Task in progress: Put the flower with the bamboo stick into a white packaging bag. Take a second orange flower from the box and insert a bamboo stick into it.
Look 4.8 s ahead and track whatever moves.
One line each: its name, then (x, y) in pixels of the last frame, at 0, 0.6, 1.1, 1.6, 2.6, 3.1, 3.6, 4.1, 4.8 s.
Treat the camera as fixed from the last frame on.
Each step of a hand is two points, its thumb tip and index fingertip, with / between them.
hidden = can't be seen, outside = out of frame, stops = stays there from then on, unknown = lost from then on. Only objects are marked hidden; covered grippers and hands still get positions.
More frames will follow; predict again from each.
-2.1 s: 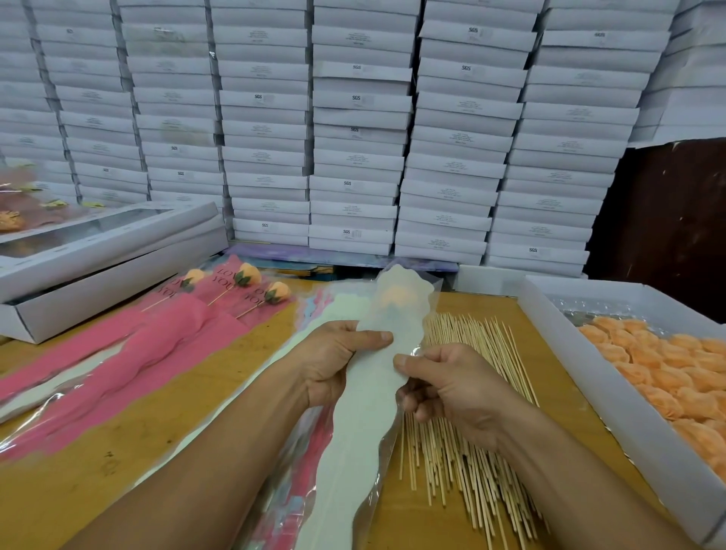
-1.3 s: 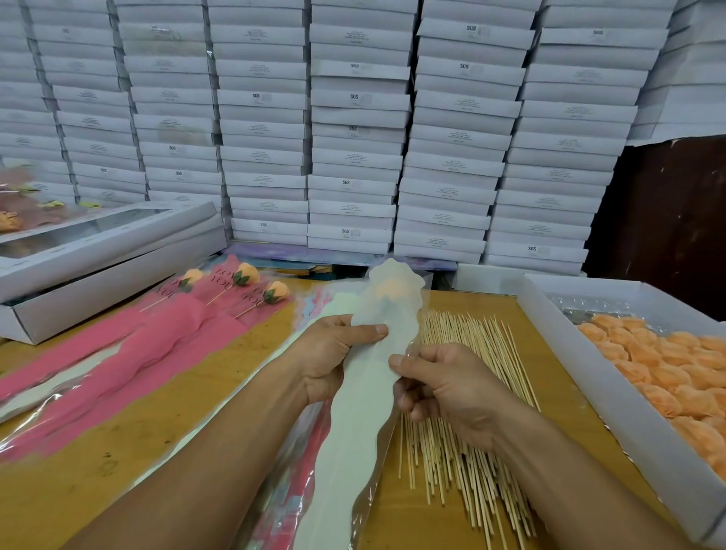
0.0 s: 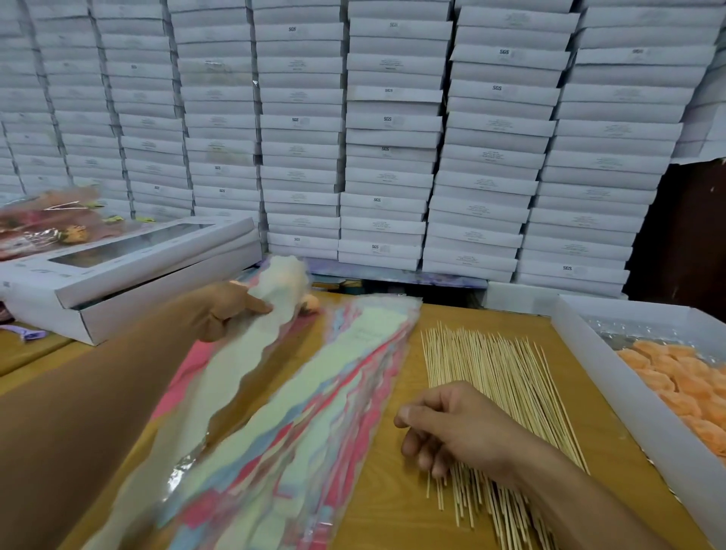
white packaging bag containing an orange flower: (216, 386) (212, 373) (221, 363) (230, 352) stops
left hand: (268, 313)/(270, 316) (259, 331)/(245, 323) (250, 335)/(236, 306) (271, 326)/(245, 296) (465, 392)/(452, 388) (470, 400)/(457, 394) (470, 401)/(456, 401) (469, 397)/(455, 399) (441, 387)/(427, 384)
right hand: (398, 410)/(397, 430) (398, 411)/(398, 431) (398, 413)/(398, 433) (406, 417)/(409, 435) (593, 324)/(575, 309) (624, 354)/(597, 340) (613, 359)/(620, 362) (631, 347)/(642, 344) (543, 307)/(561, 287)

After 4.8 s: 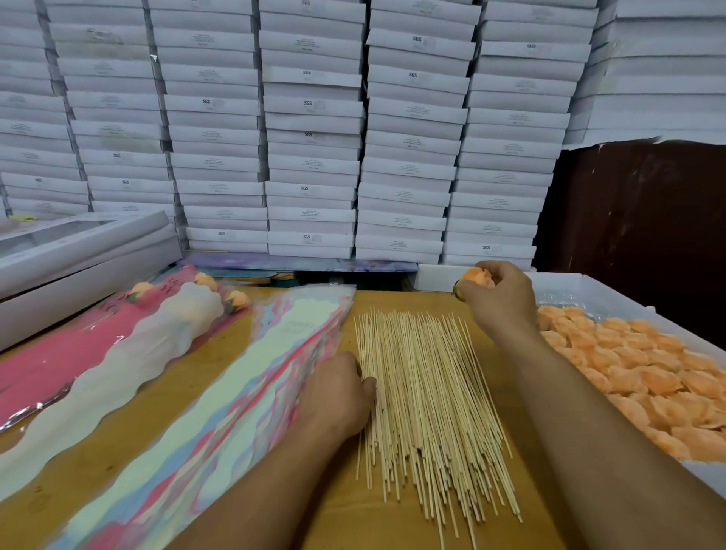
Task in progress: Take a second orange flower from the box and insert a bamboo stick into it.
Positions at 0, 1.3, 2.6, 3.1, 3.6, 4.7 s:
orange flower head: (476, 279) (410, 356) (343, 312) stops
left hand: (371, 369)/(359, 369) (384, 359)/(374, 360) (350, 318)/(341, 340) (353, 319)/(345, 341) (352, 317)/(356, 327) (349, 315)/(359, 325)
right hand: (460, 283)/(475, 263) (400, 357)/(412, 331) (386, 352)/(384, 349) (381, 358)/(384, 356) (387, 357)/(386, 355) (403, 385)/(391, 383)

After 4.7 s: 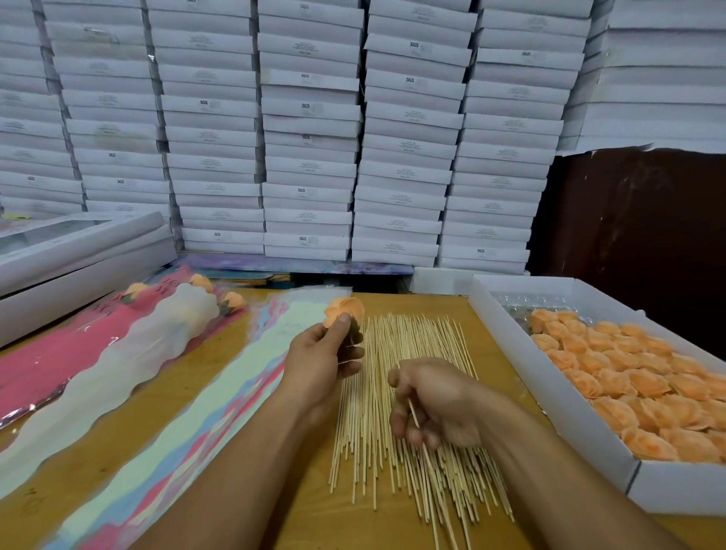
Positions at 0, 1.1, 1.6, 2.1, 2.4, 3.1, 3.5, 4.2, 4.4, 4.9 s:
orange flower head: (345, 314) (329, 277) (328, 275) (328, 275) (327, 275) (328, 278) (328, 281) (329, 301) (335, 310) (347, 317)
thin bamboo stick: (417, 426) (404, 423) (406, 419) (408, 420) (407, 421) (407, 422) (403, 428) (406, 437) (398, 442) (414, 439)
left hand: (345, 317)/(355, 327) (326, 283)/(351, 294) (323, 283)/(350, 293) (324, 282)/(348, 293) (322, 283)/(348, 294) (330, 285)/(347, 293) (334, 290)/(345, 299) (337, 311)/(343, 315) (340, 313)/(348, 322) (342, 318)/(363, 346)
right hand: (399, 387)/(387, 384) (372, 369)/(334, 336) (374, 365)/(335, 344) (374, 365)/(334, 347) (374, 365)/(334, 346) (374, 363)/(335, 346) (369, 362)/(337, 349) (361, 372)/(354, 383) (364, 378)/(355, 390) (374, 373)/(364, 388)

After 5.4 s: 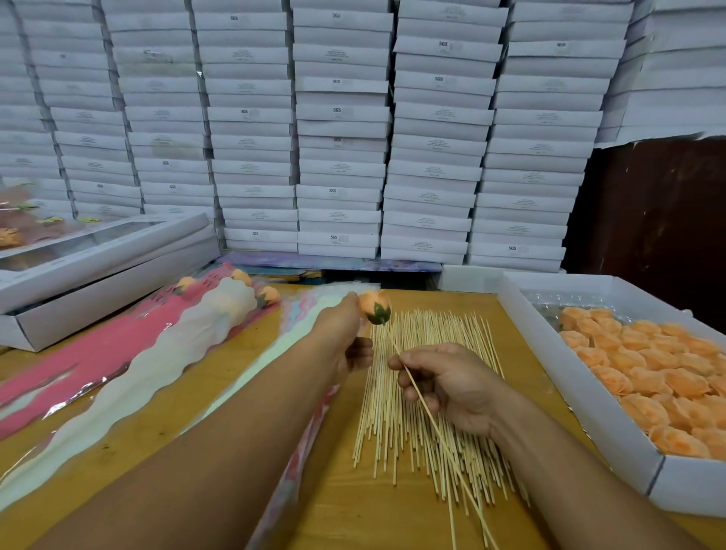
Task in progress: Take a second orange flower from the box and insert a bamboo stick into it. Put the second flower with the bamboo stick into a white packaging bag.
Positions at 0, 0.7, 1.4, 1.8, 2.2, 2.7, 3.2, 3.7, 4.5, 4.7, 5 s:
orange flower head: (374, 306) (380, 306) (383, 304) (384, 303) (385, 303) (384, 303) (390, 301) (395, 296) (398, 295) stops
thin bamboo stick: (431, 420) (432, 415) (433, 412) (434, 413) (436, 414) (435, 414) (438, 410) (443, 405) (448, 407) stops
white wavy packaging bag: (256, 367) (256, 367) (308, 337) (285, 372) (266, 392) (266, 398) (279, 406) (312, 419) (344, 428) (381, 428) (409, 431)
left hand: (356, 297)/(361, 325) (301, 328)/(290, 329) (309, 331)/(297, 335) (312, 338)/(306, 333) (321, 353)/(307, 342) (335, 339)/(318, 343) (332, 344)/(323, 349) (334, 335)/(334, 334) (379, 333)/(382, 341) (387, 350)/(393, 341) (393, 337)/(400, 343)
right hand: (400, 358)/(387, 370) (401, 357)/(391, 369) (403, 355)/(394, 366) (404, 355)/(394, 366) (405, 354)/(395, 365) (406, 355)/(396, 366) (410, 353)/(399, 363) (414, 349)/(404, 357) (418, 346)/(408, 355) stops

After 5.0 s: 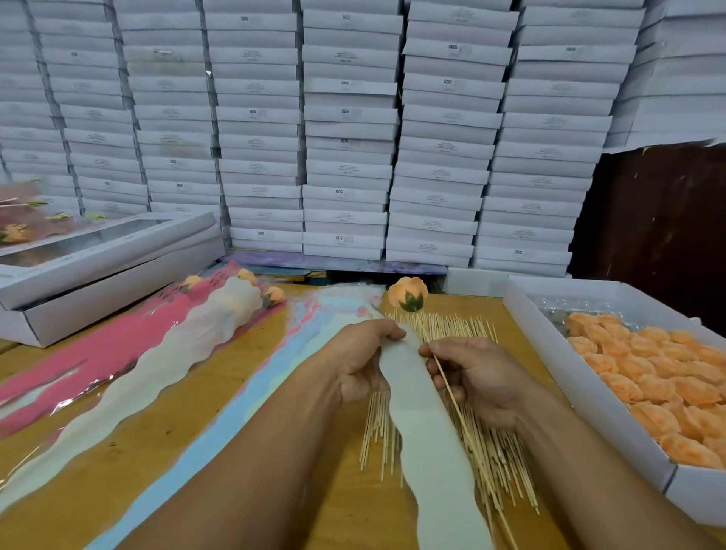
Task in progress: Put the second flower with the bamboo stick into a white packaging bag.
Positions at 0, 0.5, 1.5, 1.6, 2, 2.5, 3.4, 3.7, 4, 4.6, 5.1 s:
orange flower head: (408, 294) (411, 291) (425, 266) (427, 262) (439, 247) (459, 250) (438, 235) (467, 214) (477, 213) (477, 208) (481, 208)
thin bamboo stick: (457, 409) (458, 404) (476, 371) (481, 366) (426, 300) (429, 293) (423, 292) (429, 274) (434, 273) stops
white wavy packaging bag: (428, 437) (409, 431) (395, 425) (396, 424) (393, 410) (391, 401) (388, 405) stops
left hand: (400, 340)/(407, 346) (396, 333)/(402, 344) (405, 356)/(411, 356) (406, 357)/(412, 356) (411, 361)/(413, 361) (407, 357)/(407, 364) (404, 355)/(399, 364) (403, 356)/(403, 361) (404, 356)/(403, 362) (402, 363)/(403, 354) (402, 362)/(399, 356)
right hand: (425, 347)/(416, 356) (429, 345)/(419, 354) (434, 295)/(426, 303) (436, 288)/(427, 290) (428, 264)/(425, 266) (442, 269)/(440, 270) (428, 262)/(426, 265) (445, 243)/(443, 247) (456, 242)/(453, 245) stops

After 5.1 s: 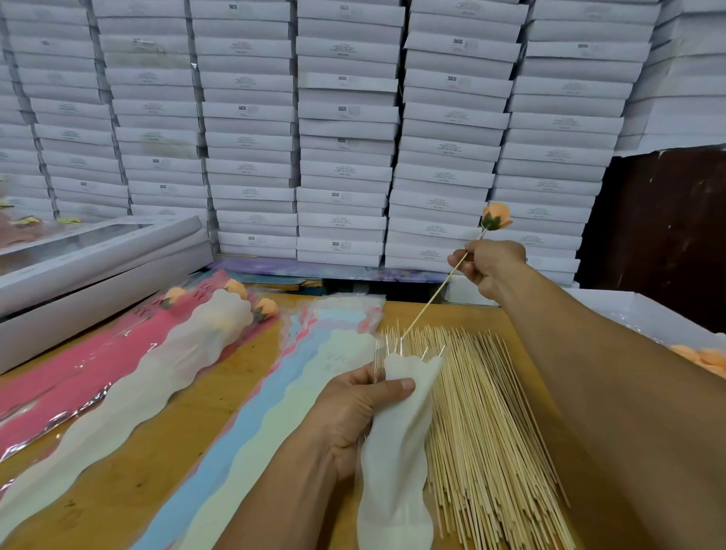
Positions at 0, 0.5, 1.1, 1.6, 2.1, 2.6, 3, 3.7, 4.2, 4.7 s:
orange flower head: (495, 215) (505, 219) (466, 234) (499, 215) (499, 216) (507, 210) (510, 214) (467, 226) (403, 250) (399, 258)
thin bamboo stick: (442, 285) (445, 285) (436, 307) (441, 286) (444, 288) (444, 283) (445, 284) (439, 303) (408, 368) (406, 397)
left hand: (416, 396)/(410, 384) (417, 389)/(414, 379) (416, 386)/(416, 384) (419, 390)/(413, 382) (419, 390)/(413, 381) (418, 389)/(412, 379) (419, 389)/(410, 380) (417, 388)/(414, 380) (409, 381)/(410, 381) (405, 372)/(407, 382)
right hand: (470, 252)/(466, 253) (477, 254)/(473, 254) (450, 271)/(447, 272) (473, 252)/(467, 254) (475, 254)/(469, 254) (479, 249)/(474, 249) (483, 253)/(476, 252) (450, 268)/(447, 271) (402, 298)/(397, 304) (391, 311)/(392, 312)

